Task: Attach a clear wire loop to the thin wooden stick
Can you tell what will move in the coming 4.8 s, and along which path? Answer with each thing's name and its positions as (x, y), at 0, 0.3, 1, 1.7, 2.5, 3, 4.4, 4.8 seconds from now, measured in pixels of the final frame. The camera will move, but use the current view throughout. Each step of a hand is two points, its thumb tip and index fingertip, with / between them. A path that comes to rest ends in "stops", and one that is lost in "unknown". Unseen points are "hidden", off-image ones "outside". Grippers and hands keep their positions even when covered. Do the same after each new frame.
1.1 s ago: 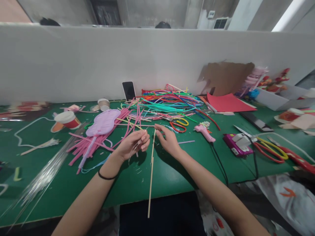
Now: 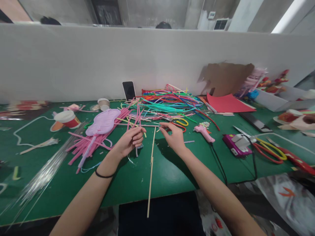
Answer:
thin clear wire: (138, 141) (135, 146) (137, 147) (137, 145) (138, 143) (143, 135) (146, 133) (147, 133)
left hand: (143, 128)/(145, 133) (140, 126)/(141, 131) (140, 127)/(142, 132) (141, 128)/(143, 133) (143, 129)/(144, 130) (143, 131)/(143, 134) (144, 134)/(144, 136) (145, 134)/(144, 136)
right hand: (160, 128)/(158, 124) (162, 128)/(159, 123) (163, 127)/(161, 123) (163, 128)/(161, 124) (161, 127)/(159, 125) (162, 130)/(159, 128) (159, 133)/(159, 130) (157, 132)/(160, 133)

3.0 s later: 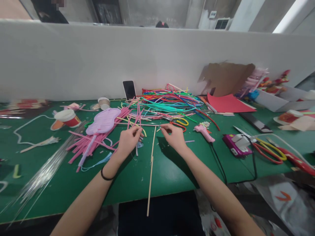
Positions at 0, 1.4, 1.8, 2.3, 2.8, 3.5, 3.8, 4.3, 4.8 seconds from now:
thin clear wire: (143, 134) (146, 132) (147, 133) (148, 133) (149, 134) (150, 133) (150, 134) (154, 129) (154, 130)
left hand: (143, 130)/(143, 133) (144, 133)/(144, 135) (145, 134)/(144, 135) (146, 135)/(144, 137) (147, 135)/(145, 137) (145, 132)/(145, 135) (144, 131)/(144, 134) (144, 131)/(145, 133) (149, 132)/(150, 134)
right hand: (162, 129)/(159, 127) (159, 132)/(159, 130) (157, 132)/(160, 133) (155, 133)/(161, 135) (153, 134)/(162, 137) (159, 127)/(156, 135) (156, 132)/(154, 135) (165, 123)/(162, 125) (160, 125)/(159, 123)

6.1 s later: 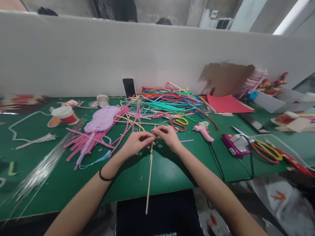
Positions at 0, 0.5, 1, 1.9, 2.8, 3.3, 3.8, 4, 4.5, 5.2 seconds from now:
thin clear wire: (154, 136) (156, 135) (156, 134) (174, 129) (182, 129) (184, 142) (182, 147) (181, 145) (181, 145) (178, 143)
right hand: (153, 130)/(153, 133) (158, 126)/(156, 127) (157, 127)/(155, 129) (160, 126)/(158, 128) (163, 126)/(160, 126) (154, 132)/(152, 129) (155, 130)/(157, 135) stops

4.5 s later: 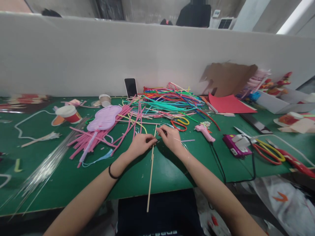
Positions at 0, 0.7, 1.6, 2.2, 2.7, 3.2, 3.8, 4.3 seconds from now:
thin clear wire: (182, 144) (179, 143) (188, 140) (183, 128) (162, 120) (170, 128) stops
left hand: (158, 140)/(156, 145) (156, 140)/(157, 141) (159, 137)/(160, 140) (153, 130)/(152, 131) (142, 124)/(142, 123) stops
right hand: (157, 129)/(158, 134) (156, 130)/(157, 134) (158, 127)/(157, 132) (162, 122)/(157, 124) (168, 121)/(169, 113) (173, 116)/(171, 121) stops

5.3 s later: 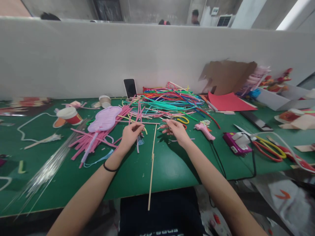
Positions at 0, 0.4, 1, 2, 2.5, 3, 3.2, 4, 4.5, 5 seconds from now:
thin clear wire: (165, 131) (165, 130) (165, 128) (159, 125) (150, 125) (141, 136) (142, 137) (145, 137) (139, 134) (139, 135)
left hand: (145, 126)/(145, 127) (143, 125)/(142, 126) (145, 126)/(144, 128) (149, 131)/(147, 135) (142, 124)/(142, 124) (144, 124)/(145, 125) (145, 125)/(146, 125) (149, 129)/(150, 130) (140, 122)/(141, 124) (140, 122)/(141, 125)
right hand: (166, 119)/(162, 122) (166, 121)/(165, 117) (167, 121)/(165, 118) (168, 120)/(166, 118) (160, 124)/(159, 126) (140, 143)/(139, 143) (140, 143)/(140, 145) (140, 142)/(141, 148) (141, 141)/(138, 146) (140, 150)/(137, 148)

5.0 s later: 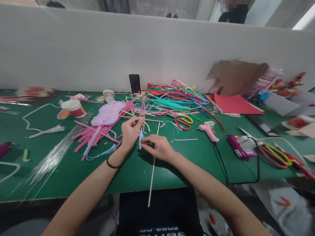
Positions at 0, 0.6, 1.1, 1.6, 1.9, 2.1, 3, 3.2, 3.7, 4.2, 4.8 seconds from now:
left hand: (144, 119)/(144, 122) (144, 119)/(145, 122) (147, 120)/(147, 123) (148, 123)/(147, 128) (148, 121)/(147, 126) (148, 121)/(147, 126) (142, 119)/(142, 120) (142, 119)/(142, 121) (141, 118)/(141, 119) stops
right hand: (142, 146)/(140, 145) (142, 144)/(141, 140) (141, 141)/(143, 140) (142, 144)/(144, 145) (143, 143)/(145, 143) (143, 144)/(145, 144) (145, 141)/(145, 141) (145, 141)/(146, 141) (145, 139)/(148, 140) stops

